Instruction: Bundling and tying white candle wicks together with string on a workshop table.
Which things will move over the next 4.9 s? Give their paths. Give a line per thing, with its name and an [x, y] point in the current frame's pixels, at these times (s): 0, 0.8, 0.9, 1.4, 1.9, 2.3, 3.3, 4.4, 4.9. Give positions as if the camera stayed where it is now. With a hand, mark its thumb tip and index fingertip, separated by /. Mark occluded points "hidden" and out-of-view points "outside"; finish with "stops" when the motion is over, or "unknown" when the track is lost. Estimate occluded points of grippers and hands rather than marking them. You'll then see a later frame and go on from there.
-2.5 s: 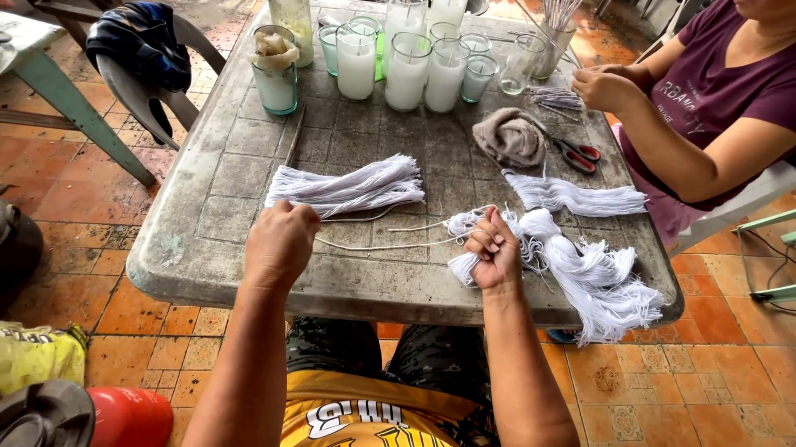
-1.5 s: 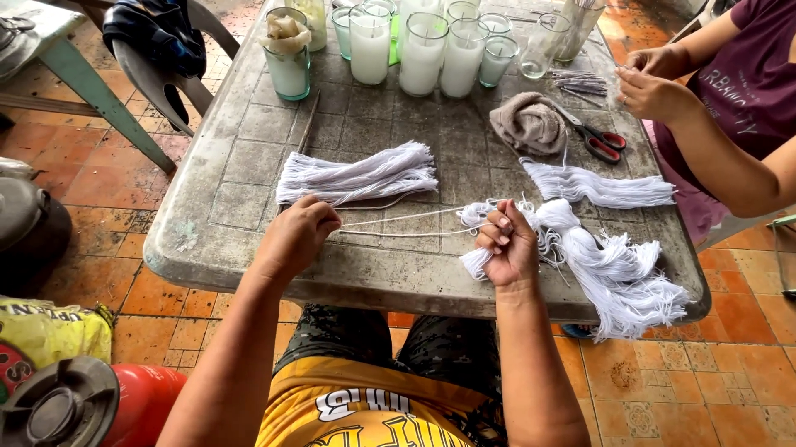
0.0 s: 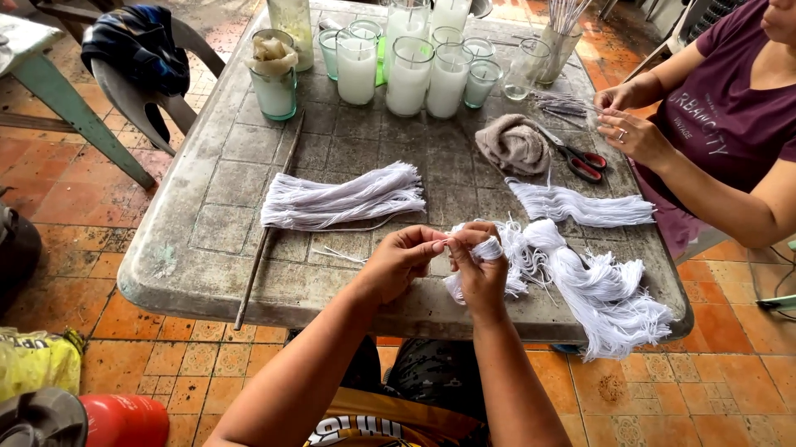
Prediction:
small looped bundle of white wicks: [485, 251] [470, 252] [484, 243] [486, 249] [486, 248] [472, 271] [512, 232] [437, 225] [447, 231]
single white wick string: [354, 258] [375, 259] [457, 232] [455, 244] [452, 247] [463, 249] hidden hidden hidden
single white wick string: hidden hidden hidden hidden hidden hidden [469, 237] [360, 295] [413, 223]
left hand: [448, 243]/[446, 239] [466, 254]/[468, 250] [456, 238]/[457, 233] [452, 248]/[449, 246] [450, 249]/[448, 246] [452, 250]/[451, 244] [458, 250]/[459, 249] [403, 225]/[399, 228] [393, 231]/[395, 233]
right hand: [454, 238]/[452, 240] [466, 247]/[459, 246] [466, 242]/[464, 239] [460, 241]/[454, 243] [459, 245]/[457, 246] [488, 246]/[478, 263] [493, 229]/[503, 195] [401, 236]/[400, 231] [447, 203]/[446, 212]

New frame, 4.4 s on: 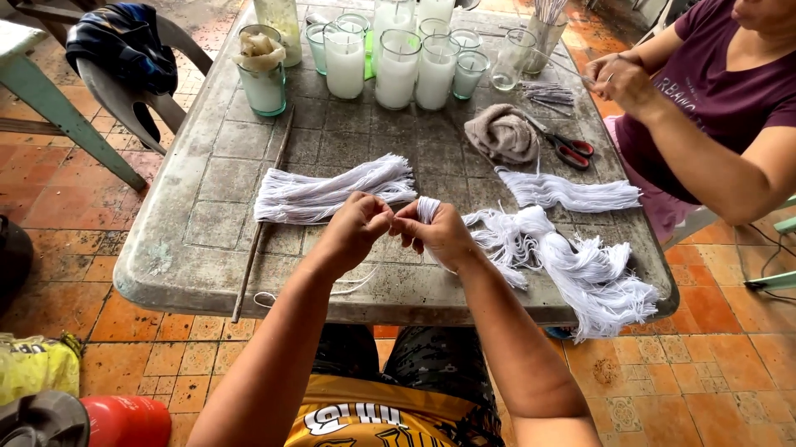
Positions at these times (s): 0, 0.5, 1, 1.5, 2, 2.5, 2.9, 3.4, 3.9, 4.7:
small looped bundle of white wicks: [428, 212] [438, 218] [446, 227] [444, 230] [442, 232] [442, 231] [451, 230] [457, 224] [452, 210] [434, 232]
single white wick string: [354, 284] [405, 212] [392, 230] [378, 227] [378, 228] [393, 228] [394, 218] [386, 199] [347, 235] [338, 238]
left hand: [395, 214]/[391, 217] [385, 220]/[387, 222] [320, 242]/[319, 232] [298, 237]/[300, 234] [301, 250]/[294, 251] [352, 260]/[346, 258] [334, 257]/[330, 255] [287, 234]/[282, 231] [437, 198]/[437, 180] [433, 231]/[437, 228]
right hand: [393, 225]/[392, 220] [437, 191]/[437, 200] [458, 187]/[455, 195] [461, 187]/[457, 195] [459, 188]/[456, 196] [460, 187]/[457, 194] [478, 183]/[475, 185] [476, 181]/[479, 180] [417, 205]/[420, 209] [425, 217]/[415, 219]

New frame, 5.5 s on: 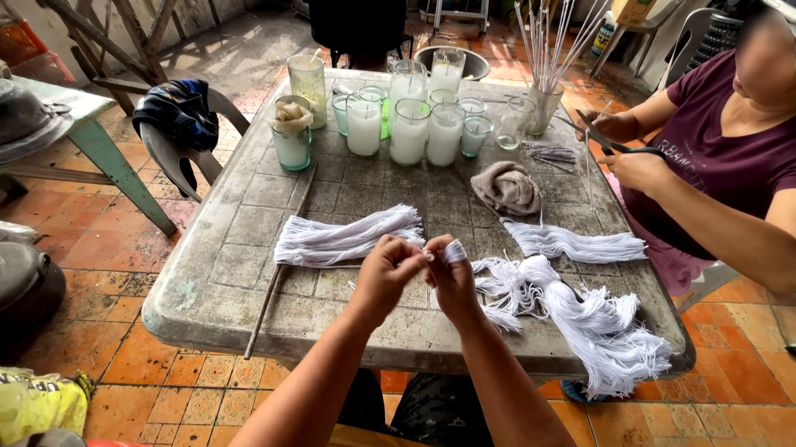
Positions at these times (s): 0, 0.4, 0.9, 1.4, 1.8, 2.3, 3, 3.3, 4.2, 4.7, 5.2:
small looped bundle of white wicks: [453, 255] [457, 257] [433, 293] [625, 282] [489, 279] [498, 256] [422, 283] [421, 287] [724, 336] [512, 335] [483, 307]
single white wick string: hidden hidden hidden [476, 274] [439, 234] [418, 241] [389, 251] [389, 263] [453, 260] [492, 258] [454, 329]
left hand: [426, 257]/[421, 259] [421, 254]/[419, 255] [435, 262]/[434, 255] [466, 276]/[470, 271] [406, 209]/[405, 207] [317, 216]/[319, 219] [395, 258]/[389, 239] [395, 265]/[380, 236] [273, 191]/[264, 176] [497, 212]/[505, 214] [455, 315]/[465, 295]
right hand: [428, 252]/[425, 255] [427, 253]/[426, 255] [435, 289]/[429, 291] [595, 257]/[595, 243] [479, 282]/[483, 270] [461, 251]/[457, 243] [397, 264]/[392, 266] [397, 266]/[392, 269] [754, 295]/[730, 303] [485, 328]/[482, 332] [457, 295]/[450, 308]

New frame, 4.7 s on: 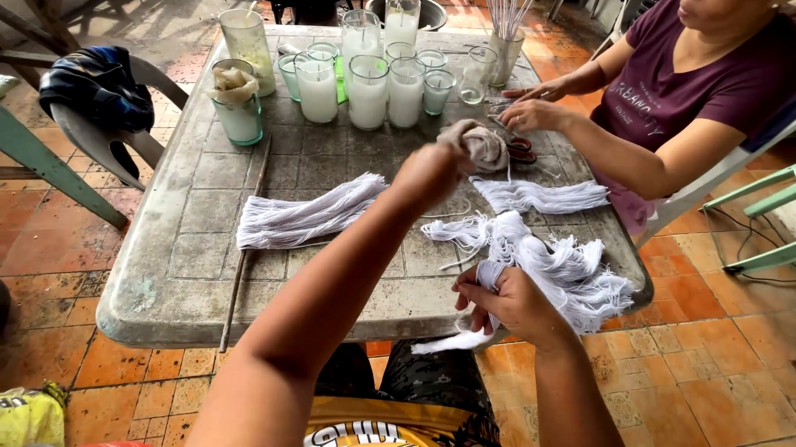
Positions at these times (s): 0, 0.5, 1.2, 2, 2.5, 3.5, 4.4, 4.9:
small looped bundle of white wicks: [488, 292] [458, 268] [435, 292] [433, 299] [429, 300] [417, 294] [413, 287] [378, 311]
single white wick string: [463, 217] [431, 293] [352, 261] [354, 263] [347, 267] [379, 269] [377, 262] hidden
left hand: [465, 170]/[472, 172] [430, 280]/[439, 258] [278, 258]/[280, 254] [279, 277]/[276, 273] [272, 289]/[268, 289] [387, 276]/[387, 275] [378, 266]/[376, 262] [374, 280]/[373, 278]
right hand: [461, 288]/[458, 292] [430, 260]/[425, 273] [456, 237]/[452, 238] [446, 243]/[440, 248] [441, 239]/[435, 246] [401, 261]/[392, 266] [381, 269]/[385, 261] [368, 331]/[367, 321]

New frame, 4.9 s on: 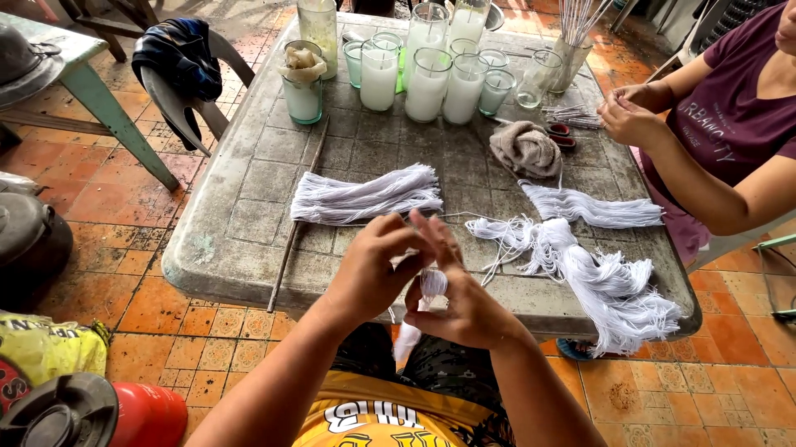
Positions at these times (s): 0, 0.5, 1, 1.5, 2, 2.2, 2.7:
small looped bundle of white wicks: [425, 296] [430, 309] [435, 245] [469, 213] [474, 220] [460, 230] [427, 189]
thin wooden stick: [300, 214] [300, 214] [298, 198] [349, 200] [344, 201] [366, 208] [387, 147]
thick bundle of looped white wicks: [366, 195] [366, 195] [363, 197] [367, 219] [365, 220] [374, 226] [388, 193]
left hand: [427, 264]/[427, 262] [418, 280]/[417, 281] [299, 227]/[289, 196] [304, 231]/[321, 211] [299, 224]/[318, 208] [329, 233]/[346, 218] [375, 167]/[393, 131]
right hand: [413, 313]/[414, 304] [424, 307]/[433, 304] [458, 170]/[449, 171] [474, 164]/[492, 135] [463, 179]/[475, 152] [436, 201]/[440, 184] [407, 184]/[436, 105]

